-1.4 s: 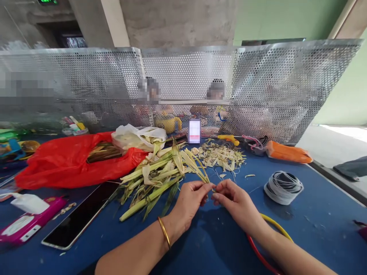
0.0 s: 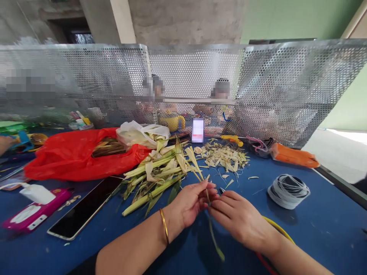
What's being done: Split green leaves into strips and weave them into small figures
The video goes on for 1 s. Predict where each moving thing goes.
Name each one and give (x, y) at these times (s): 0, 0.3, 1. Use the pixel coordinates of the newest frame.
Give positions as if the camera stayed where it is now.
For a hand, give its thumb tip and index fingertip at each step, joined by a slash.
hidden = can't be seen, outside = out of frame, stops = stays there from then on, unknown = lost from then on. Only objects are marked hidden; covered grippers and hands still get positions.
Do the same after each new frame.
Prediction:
tied bunch of pale green leaf strips: (206, 194) (213, 200) (218, 205)
left hand: (211, 179)/(213, 186) (225, 193)/(225, 204) (228, 204)/(229, 215)
right hand: (217, 213)/(210, 216) (226, 189)/(225, 191) (220, 194)/(215, 189)

